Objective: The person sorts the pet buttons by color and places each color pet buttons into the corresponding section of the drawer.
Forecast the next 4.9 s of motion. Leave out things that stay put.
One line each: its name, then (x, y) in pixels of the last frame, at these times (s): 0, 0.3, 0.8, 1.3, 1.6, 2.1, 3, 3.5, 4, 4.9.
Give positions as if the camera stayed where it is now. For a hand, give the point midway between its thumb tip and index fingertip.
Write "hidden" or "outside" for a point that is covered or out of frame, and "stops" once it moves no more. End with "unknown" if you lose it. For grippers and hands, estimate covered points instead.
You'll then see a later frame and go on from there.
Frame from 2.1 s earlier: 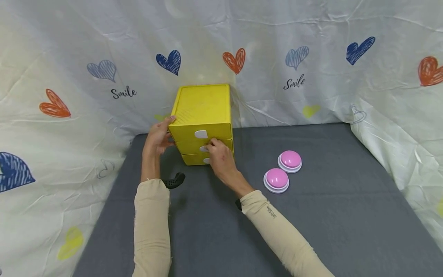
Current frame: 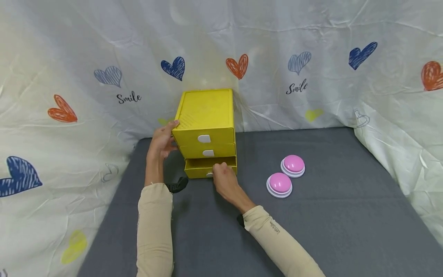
yellow drawer with white handle: (210, 168) (210, 171) (210, 179) stops
right hand: (205, 174) (205, 178) (204, 188) (200, 198) (197, 201) (210, 179) (254, 170) (256, 180) (259, 178) (256, 175)

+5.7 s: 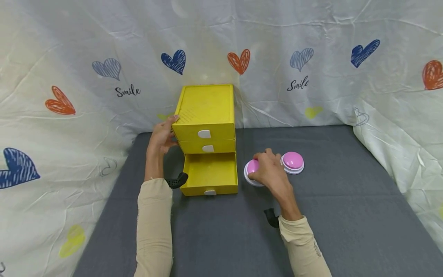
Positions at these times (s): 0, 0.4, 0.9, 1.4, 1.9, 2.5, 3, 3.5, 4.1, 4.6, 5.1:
pink pet button with white base: (256, 172) (242, 172) (215, 172) (201, 176) (196, 179) (196, 180) (200, 179) stops
right hand: (238, 167) (223, 166) (198, 169) (185, 174) (181, 178) (179, 180) (180, 171) (201, 163) (243, 157) (267, 156) (273, 157)

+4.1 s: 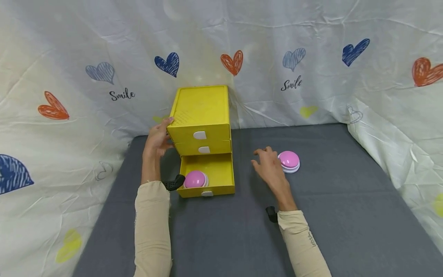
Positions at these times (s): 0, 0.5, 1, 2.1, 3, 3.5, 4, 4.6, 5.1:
pink pet button with white base: (288, 161) (286, 161) (287, 161) (286, 163) (269, 162) (247, 165) (234, 169) (217, 172) (218, 178)
right hand: (238, 157) (263, 156) (269, 156) (269, 158) (252, 157) (231, 161) (217, 164) (200, 169) (204, 176)

